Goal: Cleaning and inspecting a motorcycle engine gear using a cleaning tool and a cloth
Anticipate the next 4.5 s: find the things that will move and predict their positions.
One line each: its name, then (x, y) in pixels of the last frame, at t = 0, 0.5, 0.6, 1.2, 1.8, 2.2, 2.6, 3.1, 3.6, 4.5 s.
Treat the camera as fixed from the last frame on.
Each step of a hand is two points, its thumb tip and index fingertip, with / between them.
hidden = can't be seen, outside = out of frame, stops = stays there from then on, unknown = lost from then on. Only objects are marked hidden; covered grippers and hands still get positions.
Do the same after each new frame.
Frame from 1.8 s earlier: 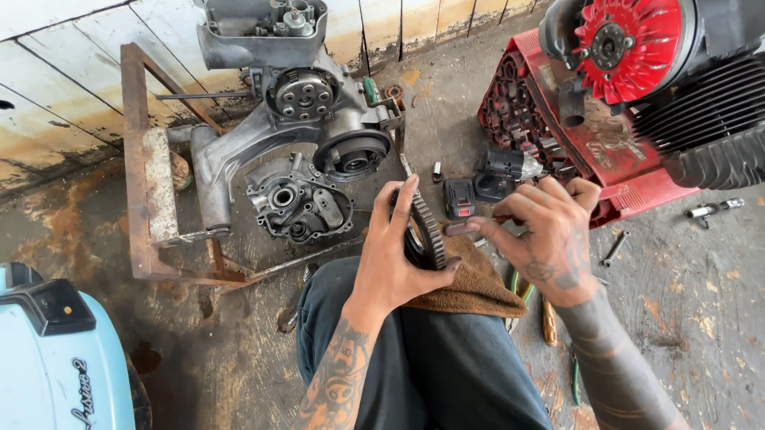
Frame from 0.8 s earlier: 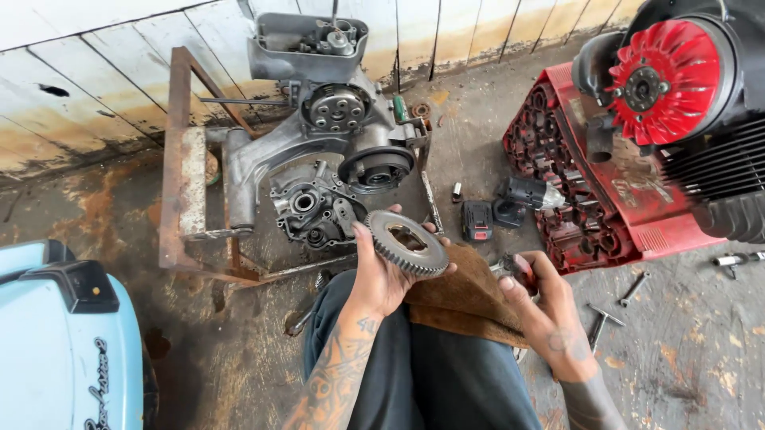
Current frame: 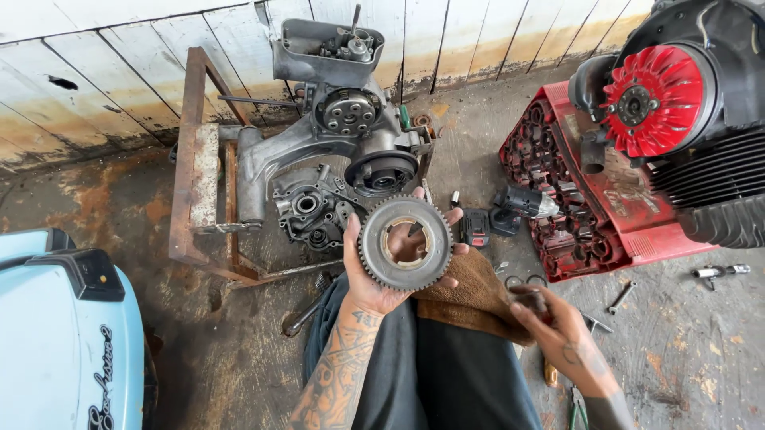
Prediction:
steel toothed gear: (405, 244) (410, 241) (408, 240) (422, 251) (424, 257) (413, 248) (440, 263) (572, 293) (581, 300) (539, 276)
red-handled brush: (532, 303) (501, 277) (483, 271) (445, 264) (436, 279) (520, 275) (491, 283) (645, 312) (653, 327) (605, 297)
brown cloth: (470, 296) (470, 296) (470, 296) (470, 296) (470, 296) (470, 296) (470, 296) (469, 286) (453, 228) (396, 316)
left hand: (351, 213)/(424, 190) (373, 230)/(415, 182) (374, 233)/(409, 181) (388, 258)/(424, 190) (382, 247)/(438, 198) (367, 230)/(421, 188) (396, 248)/(441, 201) (433, 293)/(433, 250) (406, 195)/(396, 213) (389, 276)/(391, 267)
right hand: (516, 310)/(513, 293) (503, 298)/(485, 277) (484, 295)/(471, 273) (447, 281)/(439, 250) (443, 301)/(427, 272) (510, 291)/(507, 261) (473, 272)/(466, 270) (623, 300)/(627, 285) (629, 310)/(633, 299) (581, 283)/(581, 276)

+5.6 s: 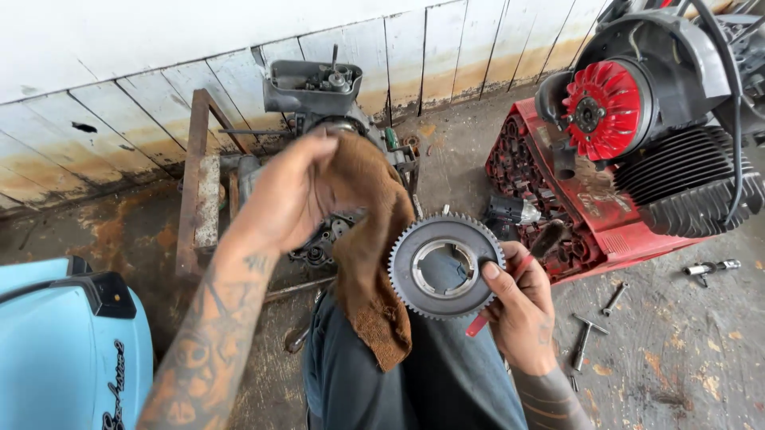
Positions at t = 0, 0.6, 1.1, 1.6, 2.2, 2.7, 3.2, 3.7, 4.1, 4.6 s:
steel toothed gear: (446, 268) (390, 246) (369, 165) (358, 188) (310, 217) (335, 220) (351, 216) (370, 227) (367, 229) (375, 230)
red-handled brush: (516, 275) (469, 243) (440, 158) (409, 185) (353, 219) (385, 203) (387, 193) (412, 210) (418, 220) (420, 210)
brown cloth: (365, 239) (353, 345) (293, 212) (321, 236) (232, 263) (236, 230) (275, 227) (302, 234) (299, 243) (300, 248)
left hand: (337, 140)/(373, 160) (354, 240)/(339, 177) (337, 189)/(325, 147) (337, 203)/(343, 189) (289, 222)/(291, 220) (298, 207)/(318, 220) (322, 210)/(330, 214) (324, 231)/(339, 234) (354, 243)/(355, 233) (349, 238)/(355, 240)
right hand: (491, 270)/(489, 253) (441, 238)/(431, 224) (401, 146)/(404, 150) (385, 200)/(389, 193) (333, 228)/(330, 211) (359, 214)/(352, 207) (359, 217)/(357, 214) (378, 224)/(383, 221) (385, 238)/(385, 233) (390, 233)/(392, 224)

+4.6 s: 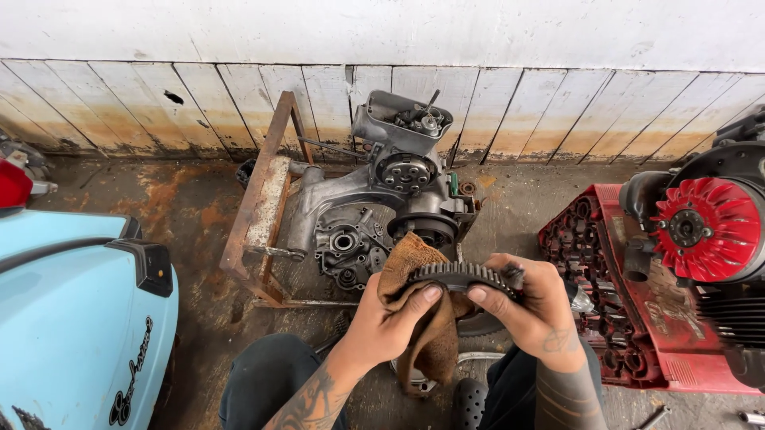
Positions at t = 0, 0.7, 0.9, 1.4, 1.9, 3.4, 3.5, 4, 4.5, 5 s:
steel toothed gear: (460, 289) (460, 300) (445, 289) (441, 291) (435, 266) (475, 248) (475, 248) (437, 255) (513, 221) (475, 227)
red-handled brush: (514, 282) (520, 303) (515, 279) (479, 307) (506, 274) (552, 271) (553, 274) (504, 267) (567, 263) (533, 275)
brown cloth: (424, 317) (417, 297) (414, 297) (419, 318) (419, 304) (417, 322) (427, 309) (402, 299) (414, 266) (437, 294)
left hand: (435, 292)/(438, 294) (445, 318)/(441, 299) (429, 305)/(430, 285) (436, 295)/(422, 297) (395, 254)/(403, 225) (434, 271)/(442, 237) (440, 289)/(442, 237) (391, 231)/(398, 270) (351, 242)/(374, 227) (434, 267)/(416, 275)
right hand: (474, 295)/(478, 287) (464, 318)/(466, 287) (466, 300)/(462, 274) (455, 309)/(478, 301) (466, 261)/(451, 250) (522, 242)/(514, 234) (522, 241)/(512, 234) (468, 245)/(464, 246) (573, 233)/(565, 231) (497, 261)/(508, 250)

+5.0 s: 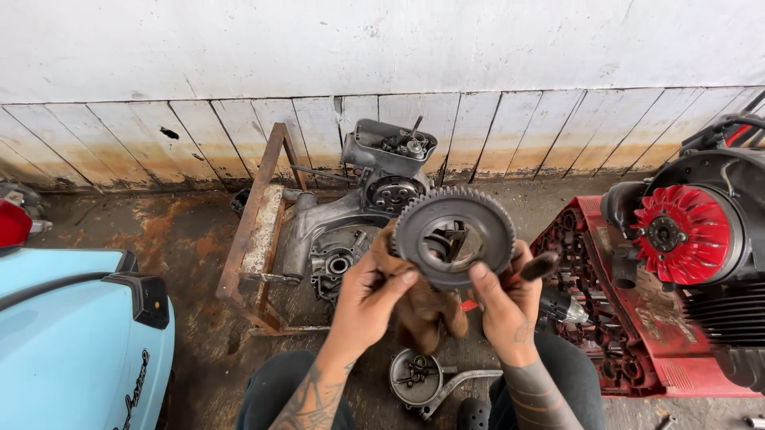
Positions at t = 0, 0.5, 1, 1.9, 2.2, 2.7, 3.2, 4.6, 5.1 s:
steel toothed gear: (453, 239) (425, 247) (420, 248) (443, 233) (438, 234) (439, 229) (437, 229) (435, 280) (447, 287)
red-handled brush: (512, 281) (490, 286) (497, 287) (516, 268) (512, 273) (501, 283) (499, 279) (520, 287) (535, 309)
brown cloth: (421, 305) (378, 309) (394, 317) (405, 294) (419, 318) (410, 294) (408, 314) (386, 273) (385, 293)
left hand: (416, 279)/(399, 288) (383, 263)/(386, 243) (362, 257)/(375, 264) (395, 284)/(390, 238) (427, 297)/(424, 253) (419, 267)/(350, 245) (409, 280)/(376, 287) (411, 300)/(399, 244) (411, 318)/(394, 286)
right hand: (478, 270)/(487, 258) (443, 288)/(449, 246) (466, 299)/(481, 250) (488, 263)/(481, 235) (485, 268)/(485, 235) (472, 270)/(474, 255) (471, 266)/(469, 249) (474, 289)/(468, 268) (500, 295)/(491, 274)

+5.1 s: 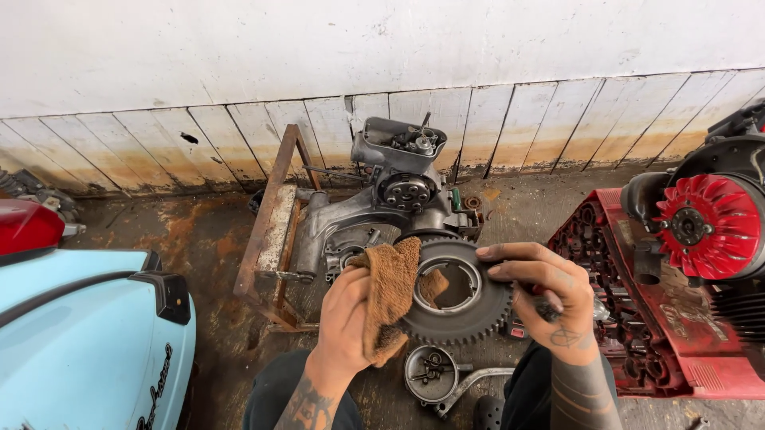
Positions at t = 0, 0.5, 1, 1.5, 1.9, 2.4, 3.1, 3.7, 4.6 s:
steel toothed gear: (451, 288) (444, 286) (441, 264) (443, 264) (425, 277) (432, 315) (430, 331) (416, 304) (420, 330)
red-handled brush: (540, 311) (541, 266) (510, 278) (517, 279) (493, 293) (475, 309) (459, 309) (467, 287) (456, 301)
brown cloth: (388, 293) (385, 292) (393, 255) (386, 290) (378, 285) (405, 302) (406, 302) (382, 286) (392, 309)
left hand: (414, 318)/(397, 286) (401, 304)/(391, 311) (400, 268)/(399, 273) (385, 290)/(400, 268) (382, 272)/(389, 292) (420, 304)/(421, 307) (426, 308)/(429, 315) (405, 277)/(410, 293) (408, 304)/(412, 313)
right hand: (505, 296)/(494, 275) (504, 263)/(498, 230) (470, 272)/(469, 241) (480, 282)/(489, 232) (453, 297)/(450, 262) (461, 331)/(456, 290) (450, 304)/(419, 285) (442, 287)/(426, 262) (451, 305)/(424, 292)

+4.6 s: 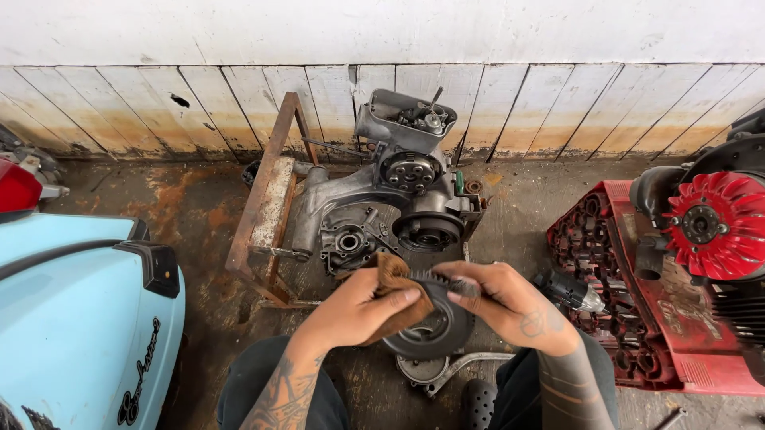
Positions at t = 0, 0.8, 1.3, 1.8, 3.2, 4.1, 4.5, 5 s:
steel toothed gear: (427, 315) (433, 279) (463, 267) (443, 261) (470, 250) (502, 256) (463, 279) (446, 289)
red-handled brush: (466, 288) (479, 275) (537, 265) (512, 273) (515, 286) (581, 300) (553, 255) (536, 270)
brown cloth: (398, 293) (397, 267) (410, 276) (377, 271) (428, 254) (384, 246) (424, 362) (440, 354)
left hand: (416, 288)/(417, 297) (414, 254)/(410, 266) (431, 285)/(437, 263) (372, 229)/(396, 256) (432, 283)/(431, 265) (377, 233)/(370, 214) (392, 248)/(440, 235) (417, 274)/(446, 260)
right hand: (460, 291)/(433, 276) (452, 279)/(438, 230) (495, 251)/(487, 217) (481, 243)/(481, 213) (478, 256)/(500, 228) (529, 267)/(554, 237) (499, 250)/(504, 227) (526, 263)/(500, 240)

